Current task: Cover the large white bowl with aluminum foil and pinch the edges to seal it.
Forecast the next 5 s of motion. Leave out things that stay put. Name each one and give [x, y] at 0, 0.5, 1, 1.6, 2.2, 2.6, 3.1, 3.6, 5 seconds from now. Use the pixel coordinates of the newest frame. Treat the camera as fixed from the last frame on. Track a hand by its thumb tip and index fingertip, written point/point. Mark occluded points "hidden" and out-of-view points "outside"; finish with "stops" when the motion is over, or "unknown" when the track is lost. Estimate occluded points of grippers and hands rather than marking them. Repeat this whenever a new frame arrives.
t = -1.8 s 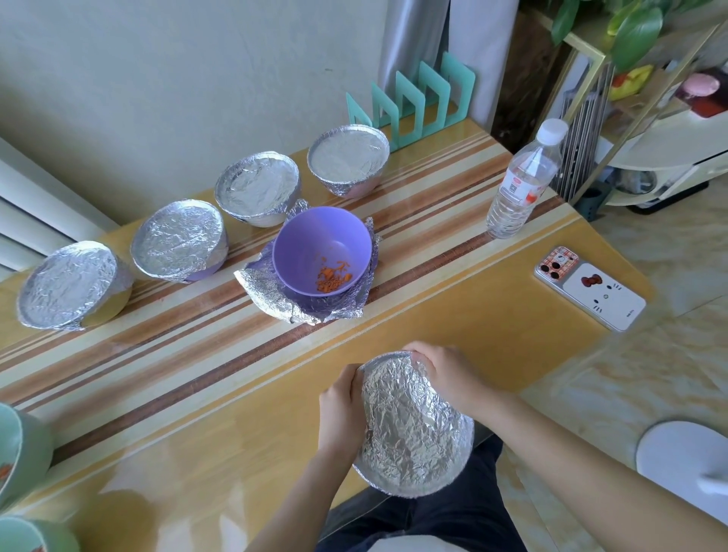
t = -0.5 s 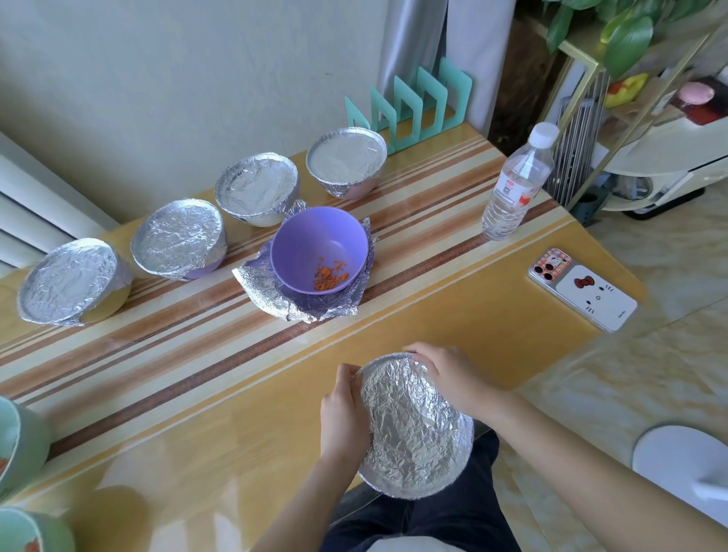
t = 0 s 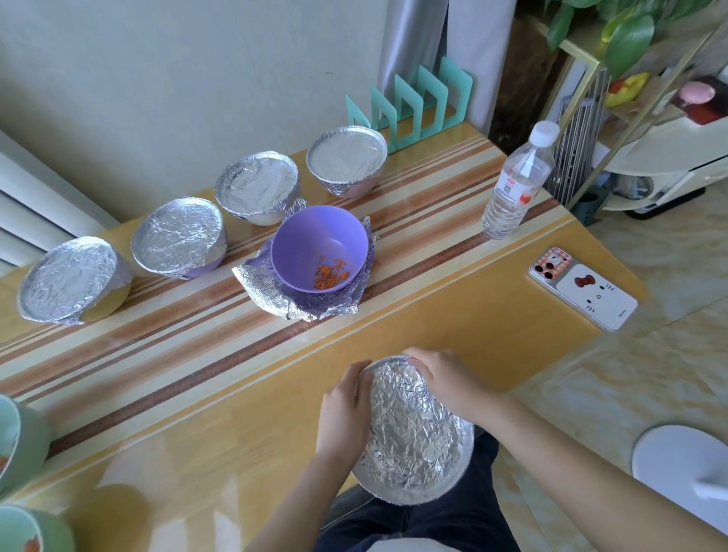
large white bowl with foil cover: [412, 431] [402, 423] [402, 429] [403, 429] [402, 429] [399, 424] [401, 431] [400, 431] [385, 412]
left hand: [368, 370]/[377, 362] [351, 370]/[361, 359] [366, 364]/[373, 358] [370, 360]/[376, 354] [365, 360]/[369, 361] [357, 361]/[365, 358] [370, 370]/[379, 364] [364, 369]/[372, 362] [335, 362]/[342, 360]
right hand: [410, 357]/[400, 353] [405, 349]/[396, 347] [400, 356]/[386, 348] [395, 357]/[386, 350] [388, 356]/[375, 349] [392, 353]/[380, 342] [391, 361]/[379, 356] [386, 362]/[377, 346] [419, 360]/[412, 340]

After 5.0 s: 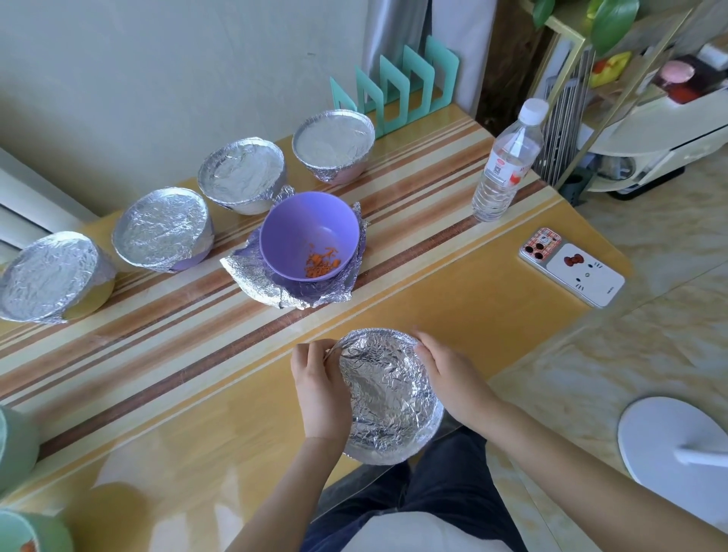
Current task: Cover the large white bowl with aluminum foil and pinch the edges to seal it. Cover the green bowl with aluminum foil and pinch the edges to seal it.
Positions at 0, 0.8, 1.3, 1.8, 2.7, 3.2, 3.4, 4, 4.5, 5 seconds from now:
large white bowl with foil cover: [383, 396] [393, 400] [283, 372] [158, 333] [146, 323] stops
purple bowl with carrot pieces: [309, 237] [309, 237] [309, 237] [311, 236] [327, 202] [334, 209] [340, 201] [331, 199] [298, 224] [285, 247]
crinkled aluminum foil sheet: [271, 279] [271, 279] [271, 279] [271, 279] [271, 279] [271, 257] [269, 244] [218, 222] [211, 243] [259, 317]
left hand: [331, 349]/[338, 347] [351, 342]/[356, 338] [207, 371]/[218, 375] [108, 379]/[127, 383] [307, 294]/[291, 257] [272, 306]/[286, 287] [246, 280]/[257, 263] [173, 251]/[182, 241] [251, 276]/[259, 258] [276, 365]/[269, 343]
right hand: [415, 343]/[407, 325] [389, 329]/[360, 320] [338, 268]/[343, 260] [333, 266]/[336, 267] [364, 238]/[355, 237] [374, 242]/[360, 252] [377, 236]/[364, 246] [366, 239]/[351, 245] [305, 221]/[326, 236] [300, 293]/[304, 293]

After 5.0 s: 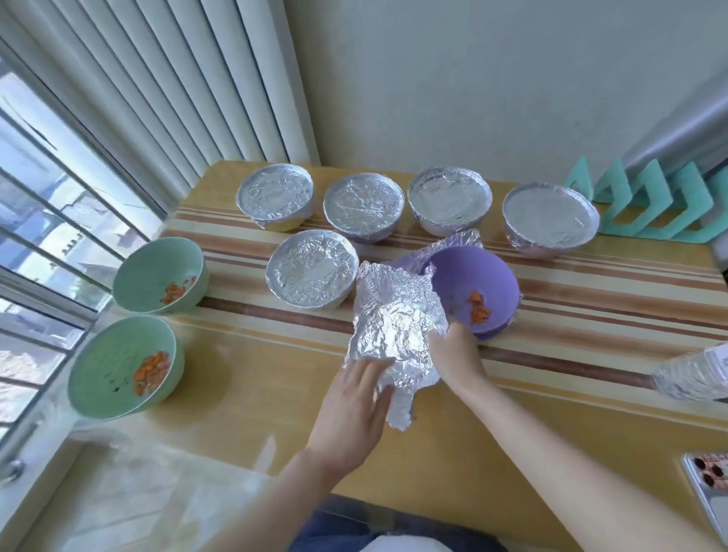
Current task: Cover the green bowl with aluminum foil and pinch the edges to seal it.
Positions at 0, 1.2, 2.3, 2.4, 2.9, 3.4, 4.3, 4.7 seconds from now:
crinkled aluminum foil sheet: [396, 330] [379, 373] [480, 365] [465, 373] [382, 450] [366, 458] [372, 414] [377, 408]
green bowl with carrot pieces: [126, 368] [289, 394] [374, 418] stops
left hand: [390, 383]/[394, 361] [317, 467]/[324, 451] [415, 351]/[409, 374] [396, 353]/[385, 379] [380, 391]/[375, 382] [362, 381]/[364, 371] [310, 347]/[319, 352] [315, 345]/[323, 336]
right hand: [436, 333]/[444, 340] [418, 367]/[419, 369] [531, 379]/[555, 402] [511, 388]/[521, 393] [390, 396]/[397, 361] [380, 387]/[389, 391] [406, 364]/[410, 349] [376, 413]/[392, 374]

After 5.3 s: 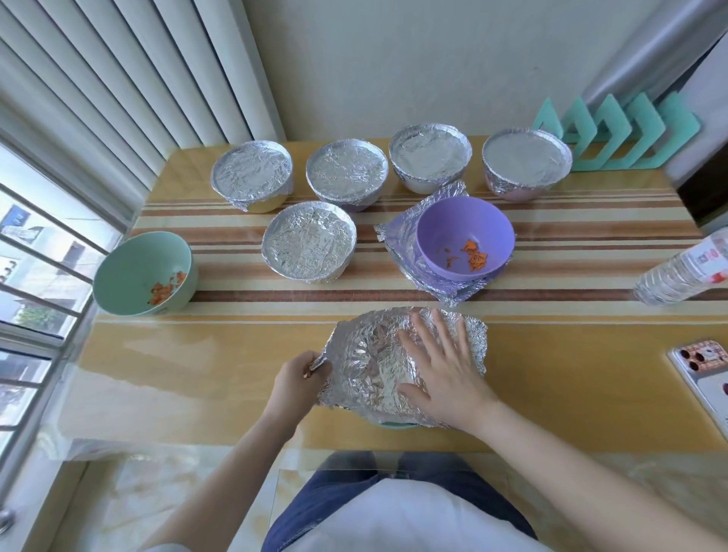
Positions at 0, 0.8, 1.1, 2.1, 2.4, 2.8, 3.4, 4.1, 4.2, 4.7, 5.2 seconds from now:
green bowl with carrot pieces: [397, 422] [397, 422] [397, 422] [397, 422] [397, 422] [397, 422] [398, 367] stops
left hand: [325, 363]/[321, 379] [326, 371]/[323, 389] [350, 350]/[331, 334] [347, 324]/[339, 335] [355, 323]/[361, 306] [384, 341]/[391, 311] [354, 322]/[368, 329] [377, 305]/[381, 317] [378, 305]/[374, 326] [375, 309]/[372, 329] [365, 324]/[358, 298]
right hand: [398, 379]/[406, 330] [401, 381]/[405, 331] [399, 383]/[406, 334] [403, 372]/[406, 321] [402, 373]/[408, 320] [405, 339]/[408, 310] [432, 323]/[418, 317] [402, 306]/[397, 305] [404, 305]/[397, 302] [396, 314]/[387, 304] [423, 325]/[437, 295]

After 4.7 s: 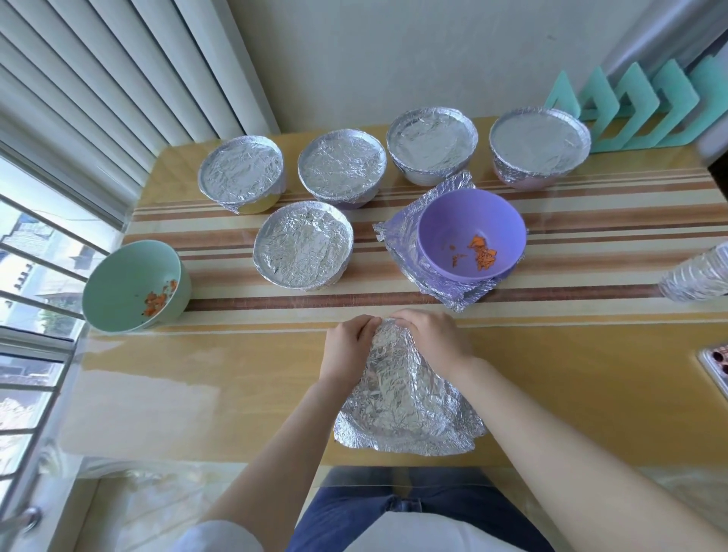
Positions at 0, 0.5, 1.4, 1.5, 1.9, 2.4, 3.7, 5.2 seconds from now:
crinkled aluminum foil sheet: [402, 387] [400, 385] [412, 397] [418, 397] [430, 392] [426, 392] [432, 391] [492, 417]
green bowl with carrot pieces: [402, 385] [400, 384] [411, 391] [416, 392] [430, 389] [425, 389] [427, 389] [481, 413]
left hand: [375, 318]/[372, 341] [364, 336]/[357, 308] [384, 339]/[376, 338] [401, 336]/[391, 332] [378, 353]/[365, 338] [365, 358]/[368, 363] [382, 360]/[386, 337] [440, 360]/[445, 358]
right hand: [398, 322]/[388, 311] [426, 337]/[441, 302] [428, 331]/[419, 301] [432, 331]/[416, 311] [486, 356]/[475, 334] [487, 366]/[479, 337] [484, 352]/[466, 330] [476, 347]/[449, 342]

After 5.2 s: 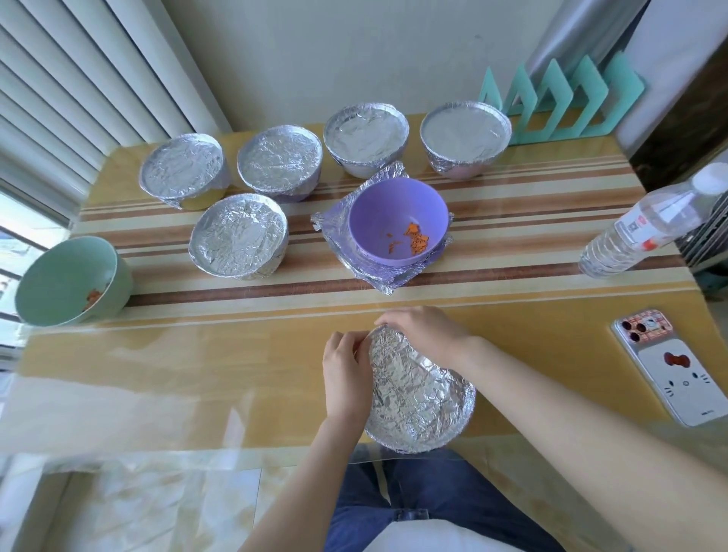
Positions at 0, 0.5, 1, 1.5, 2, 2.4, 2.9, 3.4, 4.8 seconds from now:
crinkled aluminum foil sheet: [413, 389] [415, 390] [418, 391] [419, 394] [419, 396] [420, 401] [417, 404] [414, 403] [408, 405]
green bowl with carrot pieces: [413, 390] [415, 391] [418, 392] [419, 395] [419, 397] [420, 402] [417, 405] [413, 404] [407, 407]
left hand: [364, 338]/[370, 336] [364, 340]/[370, 340] [363, 344]/[371, 343] [380, 334]/[381, 334] [372, 338]/[381, 340] [388, 330]/[389, 335] [377, 342]/[389, 334] [379, 336]/[388, 329] [375, 340]/[381, 338]
right hand: [399, 325]/[376, 322] [393, 327]/[375, 333] [408, 326]/[387, 327] [404, 328]/[391, 327] [408, 321]/[397, 325] [409, 325]/[395, 328] [418, 334]/[403, 334] [408, 324]/[406, 332] [409, 330]/[405, 339]

